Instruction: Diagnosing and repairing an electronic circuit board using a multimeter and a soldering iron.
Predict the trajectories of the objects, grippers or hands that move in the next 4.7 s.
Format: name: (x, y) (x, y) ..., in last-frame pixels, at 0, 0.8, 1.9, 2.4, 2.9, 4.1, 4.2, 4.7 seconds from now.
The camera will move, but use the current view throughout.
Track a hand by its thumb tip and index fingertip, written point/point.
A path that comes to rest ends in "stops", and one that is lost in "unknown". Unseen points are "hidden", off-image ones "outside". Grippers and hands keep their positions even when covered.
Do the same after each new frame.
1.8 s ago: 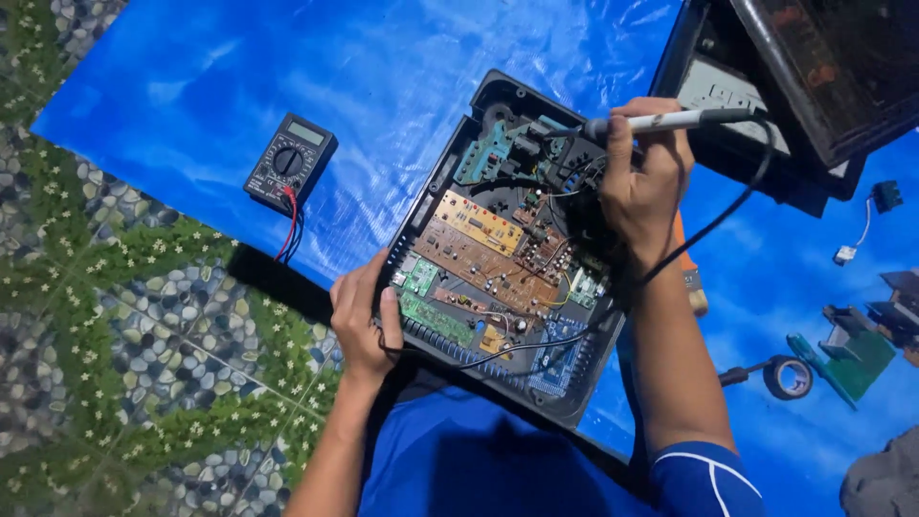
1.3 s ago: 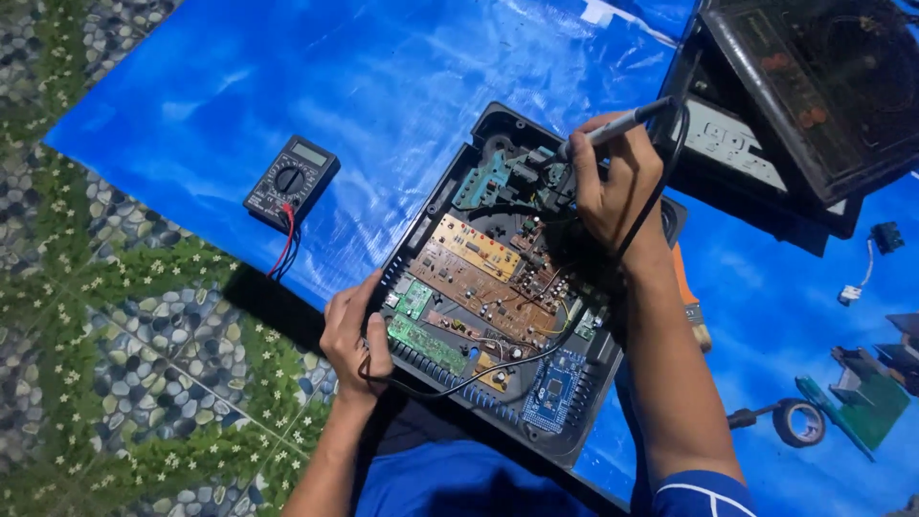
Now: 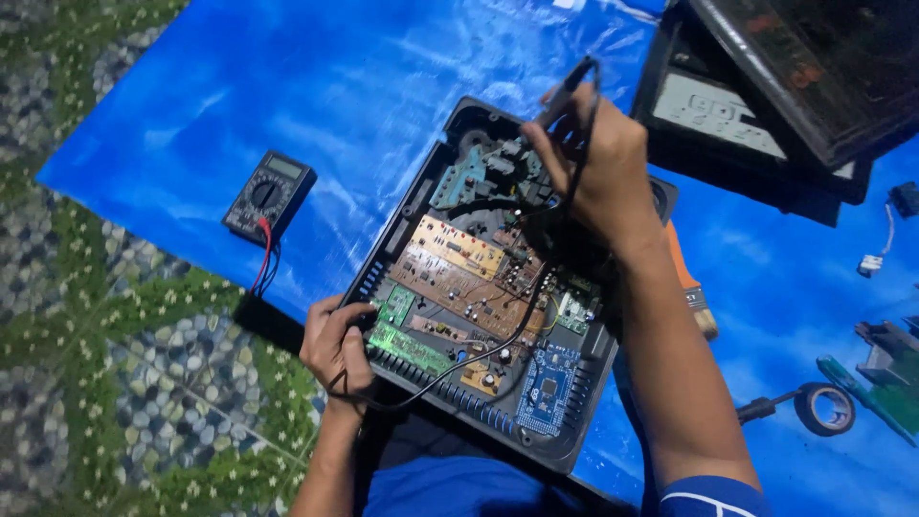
grey corded soldering iron: (557, 105) (530, 124) (543, 100) (548, 99) (544, 96) (540, 110) stops
left hand: (357, 333)/(372, 310) (311, 385)/(321, 290) (434, 153)/(419, 147) (439, 126)/(437, 130) (388, 104)/(409, 122) (403, 119)/(414, 142) (397, 115)/(410, 139) (387, 109)/(404, 134)
right hand: (524, 122)/(548, 101) (517, 133)/(539, 118) (526, 122)/(537, 104) (527, 119)/(537, 108) (525, 121)/(533, 108) (528, 134)/(532, 123) (526, 134)/(532, 125) (525, 138)/(532, 130)

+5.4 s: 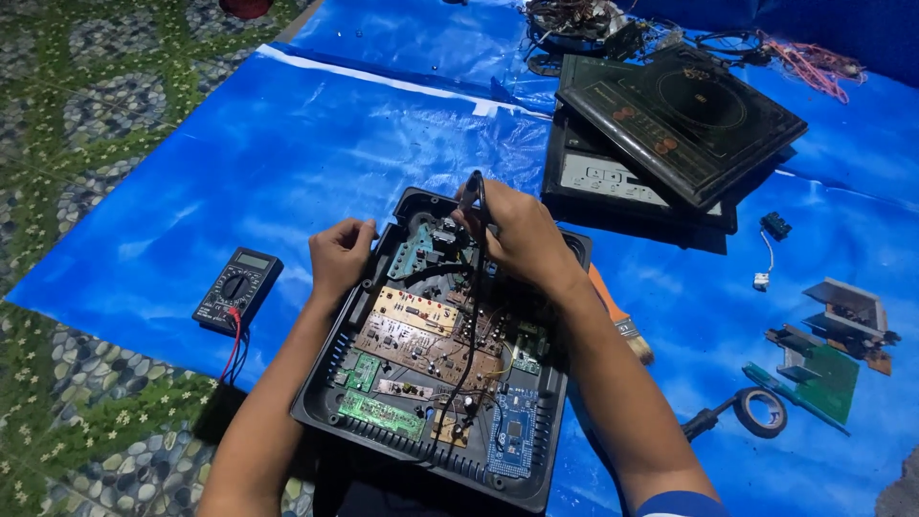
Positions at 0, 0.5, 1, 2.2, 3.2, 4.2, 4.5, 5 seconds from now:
grey corded soldering iron: (470, 197) (472, 198) (472, 199) (477, 200) (525, 182) (588, 205) stops
right hand: (460, 217)/(464, 204) (461, 218)/(464, 202) (461, 220)/(464, 201) (465, 215)/(465, 203) (513, 190)/(511, 176) (582, 214)/(582, 204) stops

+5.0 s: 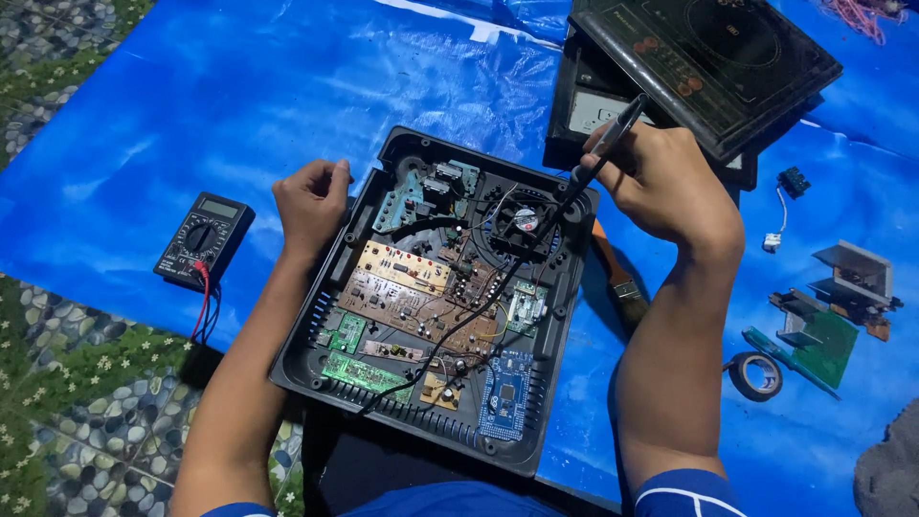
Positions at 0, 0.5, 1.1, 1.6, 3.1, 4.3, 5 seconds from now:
left hand: (341, 162)/(349, 181) (341, 162)/(349, 181) (342, 162)/(348, 181) (340, 163)/(348, 181) (342, 164)/(349, 182) (358, 180)/(350, 202) (368, 189)/(352, 206)

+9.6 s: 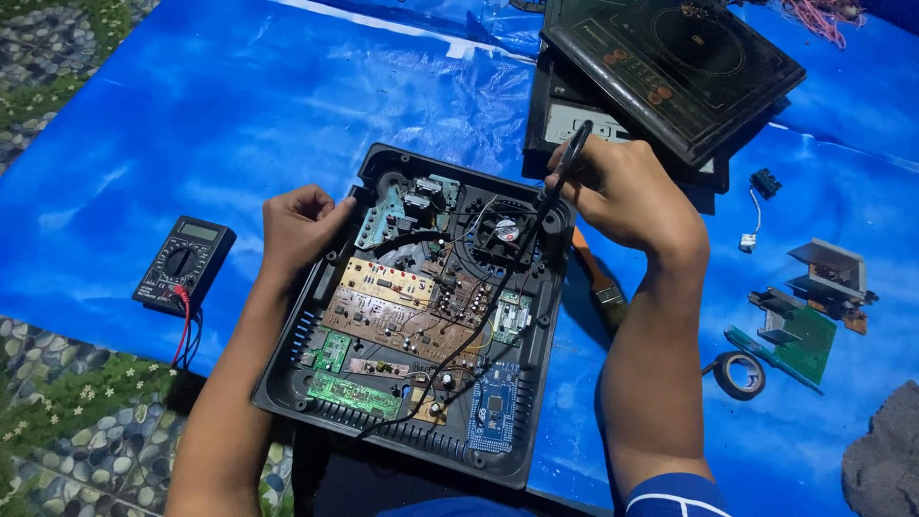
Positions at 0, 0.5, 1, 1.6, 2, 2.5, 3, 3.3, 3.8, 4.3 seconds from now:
grey corded soldering iron: (566, 162) (569, 160) (562, 163) (563, 163) (562, 166) (556, 162) (538, 165) (529, 167) stops
right hand: (557, 187)/(557, 167) (561, 185)/(559, 165) (557, 188)/(553, 168) (559, 190)/(554, 168) (557, 191)/(552, 170) (550, 177)/(546, 162) (531, 179)/(523, 163) (524, 181)/(517, 164) stops

